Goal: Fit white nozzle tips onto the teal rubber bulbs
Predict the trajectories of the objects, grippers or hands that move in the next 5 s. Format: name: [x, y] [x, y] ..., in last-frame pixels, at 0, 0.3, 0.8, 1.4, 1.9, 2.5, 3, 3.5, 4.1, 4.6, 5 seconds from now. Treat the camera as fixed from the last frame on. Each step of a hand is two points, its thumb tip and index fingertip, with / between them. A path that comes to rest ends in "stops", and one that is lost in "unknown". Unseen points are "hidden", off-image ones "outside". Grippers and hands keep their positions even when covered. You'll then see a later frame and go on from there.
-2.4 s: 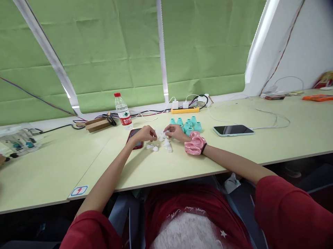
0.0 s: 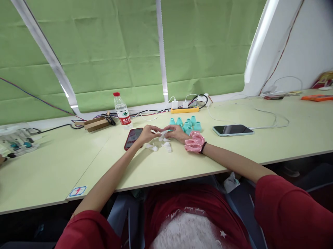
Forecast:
right hand: [164, 136]/[164, 131] [164, 135]/[164, 131] [164, 133]/[165, 130] [164, 134]/[165, 131] [164, 135]/[163, 131] [163, 135]/[164, 130] [163, 136]/[164, 131] [163, 136]/[164, 132] [163, 136]/[164, 131] [162, 134]/[163, 131] [178, 119]/[181, 115]

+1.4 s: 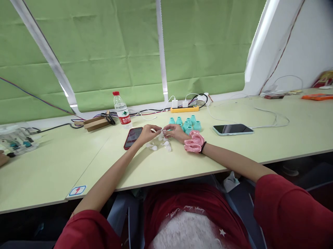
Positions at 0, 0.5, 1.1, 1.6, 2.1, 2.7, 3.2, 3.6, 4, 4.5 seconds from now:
left hand: [161, 132]/[162, 130] [161, 133]/[163, 131] [162, 135]/[162, 128] [163, 135]/[163, 129] [163, 135]/[163, 130] [162, 131]/[161, 132] [163, 130]/[162, 129] [161, 128]/[161, 129] [161, 128]/[159, 130] [169, 135]/[169, 133]
right hand: [163, 133]/[165, 130] [164, 135]/[163, 130] [163, 135]/[163, 129] [163, 135]/[163, 130] [163, 136]/[163, 131] [162, 135]/[163, 130] [161, 134]/[163, 131] [178, 119]/[181, 115] [188, 135]/[193, 132] [182, 139]/[179, 133]

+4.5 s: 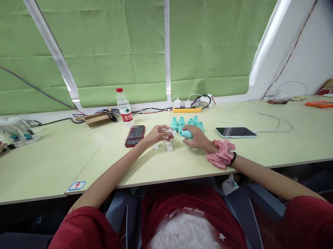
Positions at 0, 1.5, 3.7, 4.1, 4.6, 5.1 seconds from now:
teal rubber bulb: [187, 135] [188, 141] [188, 137] [188, 139] [190, 141] [202, 116]
white nozzle tip: [171, 131] [178, 140] [178, 135] [178, 138] [179, 139] [196, 107]
left hand: [173, 135]/[172, 132] [180, 143]/[183, 140] [174, 134]/[173, 134] [175, 138]/[175, 137] [175, 140]/[176, 138] [174, 135]/[173, 133]
right hand: [185, 139]/[182, 133] [185, 149]/[182, 146] [199, 149]/[203, 151] [183, 146]/[186, 143] [185, 148]/[188, 144] [195, 116]/[195, 117]

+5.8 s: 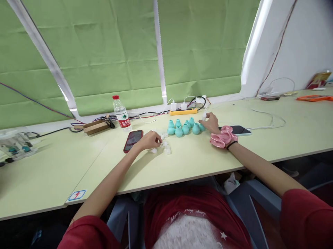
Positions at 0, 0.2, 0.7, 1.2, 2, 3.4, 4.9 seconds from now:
white nozzle tip: [169, 150] [169, 150] [167, 146] [167, 142] [166, 142] [169, 137] [168, 136]
left hand: [159, 144]/[162, 144] [160, 146]/[163, 146] [159, 146]/[161, 148] [163, 141]/[164, 140] [164, 140]/[166, 139] [167, 138]/[169, 136] [169, 138]/[171, 136]
right hand: [200, 121]/[205, 116] [199, 117]/[204, 109] [167, 154]/[164, 148] [168, 149]/[164, 141] [167, 148]/[164, 140] [167, 142]/[167, 136] [178, 130]/[184, 126]

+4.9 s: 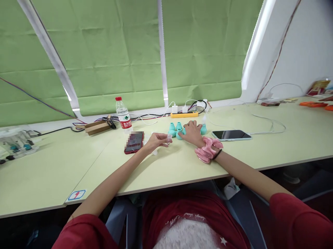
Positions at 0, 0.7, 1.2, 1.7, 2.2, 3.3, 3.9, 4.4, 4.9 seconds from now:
teal rubber bulb: [180, 134] [178, 136] [176, 139] [177, 141] [176, 139] [176, 138] [176, 139] [176, 140] [179, 144]
left hand: [171, 140]/[173, 138] [166, 137]/[166, 133] [169, 141]/[171, 138] [172, 144]/[173, 139] [171, 142]/[173, 134] [164, 133]/[163, 132] [165, 134]/[162, 134] stops
right hand: [179, 133]/[185, 129] [176, 138]/[176, 133] [176, 141]/[174, 138] [175, 144]/[175, 144] [171, 145]/[173, 144] [171, 140]/[175, 141] [170, 141]/[173, 143] [169, 141]/[174, 145] [169, 138]/[173, 143]

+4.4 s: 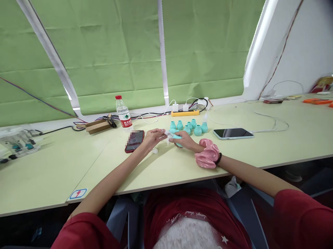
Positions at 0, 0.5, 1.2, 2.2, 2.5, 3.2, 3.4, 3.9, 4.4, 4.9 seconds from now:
white nozzle tip: [169, 135] [170, 136] [170, 132] [182, 128] stops
left hand: [165, 132]/[162, 133] [165, 132]/[163, 133] [168, 132]/[168, 129] [160, 142]/[159, 141] [159, 140]/[158, 141] [166, 140]/[165, 138] [167, 142]/[166, 138] [163, 137]/[165, 134] [165, 136]/[167, 134] [165, 137]/[167, 130]
right hand: [170, 140]/[175, 143] [170, 137]/[173, 142] [169, 141]/[171, 139] [179, 131]/[183, 121] [178, 130]/[182, 121] [169, 143]/[164, 137] [169, 142]/[166, 141] [172, 144]/[169, 145] [172, 144]/[169, 145] [171, 142]/[169, 142]

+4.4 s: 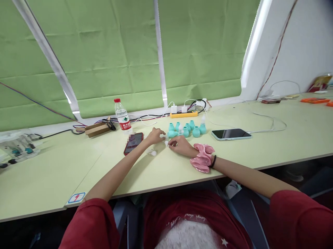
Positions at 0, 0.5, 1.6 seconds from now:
left hand: [164, 138]/[166, 135] [164, 139]/[166, 132] [164, 154]/[165, 145]

